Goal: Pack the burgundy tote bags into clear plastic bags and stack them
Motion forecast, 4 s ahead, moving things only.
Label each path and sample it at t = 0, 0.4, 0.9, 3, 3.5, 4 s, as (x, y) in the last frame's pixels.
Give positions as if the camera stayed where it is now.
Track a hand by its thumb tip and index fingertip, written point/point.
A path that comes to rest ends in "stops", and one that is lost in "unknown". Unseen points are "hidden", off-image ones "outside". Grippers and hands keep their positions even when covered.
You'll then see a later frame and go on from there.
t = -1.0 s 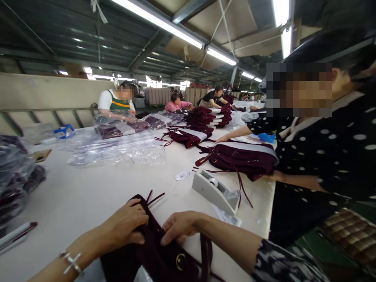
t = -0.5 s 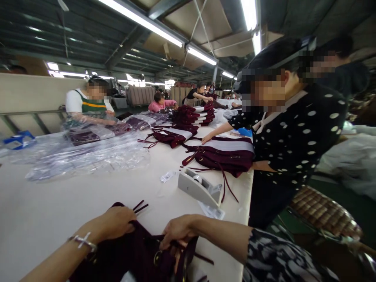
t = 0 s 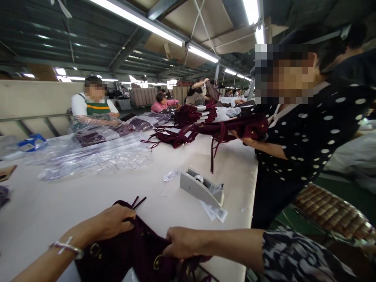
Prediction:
burgundy tote bag with white paper band: (129, 257) (126, 272) (118, 260) outside outside outside
right hand: (165, 263)/(171, 258) (171, 270)/(171, 261) (177, 269)/(173, 258) (160, 225)/(158, 209) (135, 247)/(139, 218) (133, 249)/(140, 219)

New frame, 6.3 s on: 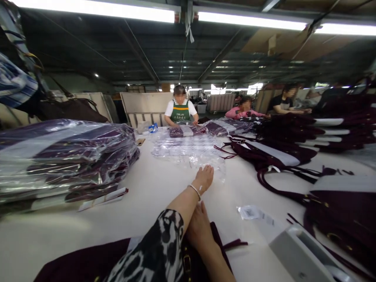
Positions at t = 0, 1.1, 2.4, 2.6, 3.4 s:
burgundy tote bag with white paper band: (135, 266) outside stops
clear plastic bag: (194, 163) (168, 199) (170, 210) (160, 216) (159, 220)
left hand: (209, 175)/(212, 172) (126, 243)/(132, 242) outside outside (128, 273)/(127, 277)
right hand: (181, 214)/(181, 200) (188, 205)/(200, 184) unknown

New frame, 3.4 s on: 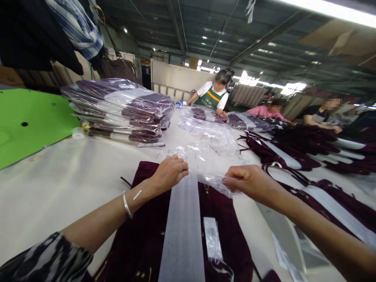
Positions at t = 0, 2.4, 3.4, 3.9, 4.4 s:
clear plastic bag: (206, 157) (200, 142) (205, 143) (227, 130) (230, 147)
left hand: (189, 172)/(186, 174) (154, 142)/(149, 144) (197, 114)/(189, 115) (239, 112)/(228, 106) (225, 113)/(224, 116)
right hand: (223, 180)/(228, 189) (238, 166)/(242, 170) (209, 134)/(215, 110) unknown

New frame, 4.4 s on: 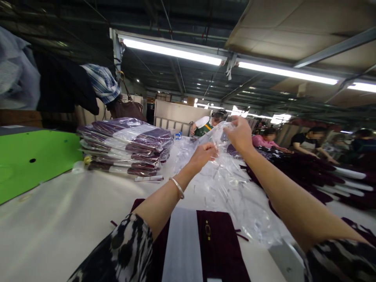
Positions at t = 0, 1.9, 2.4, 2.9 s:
clear plastic bag: (229, 180) (196, 171) (195, 179) (199, 183)
left hand: (218, 149)/(218, 152) (143, 175)/(142, 176) (143, 198)/(139, 203) (148, 208)/(150, 207)
right hand: (226, 128)/(230, 114) (229, 191)/(228, 190) (215, 204)/(223, 211) (215, 212)/(221, 218)

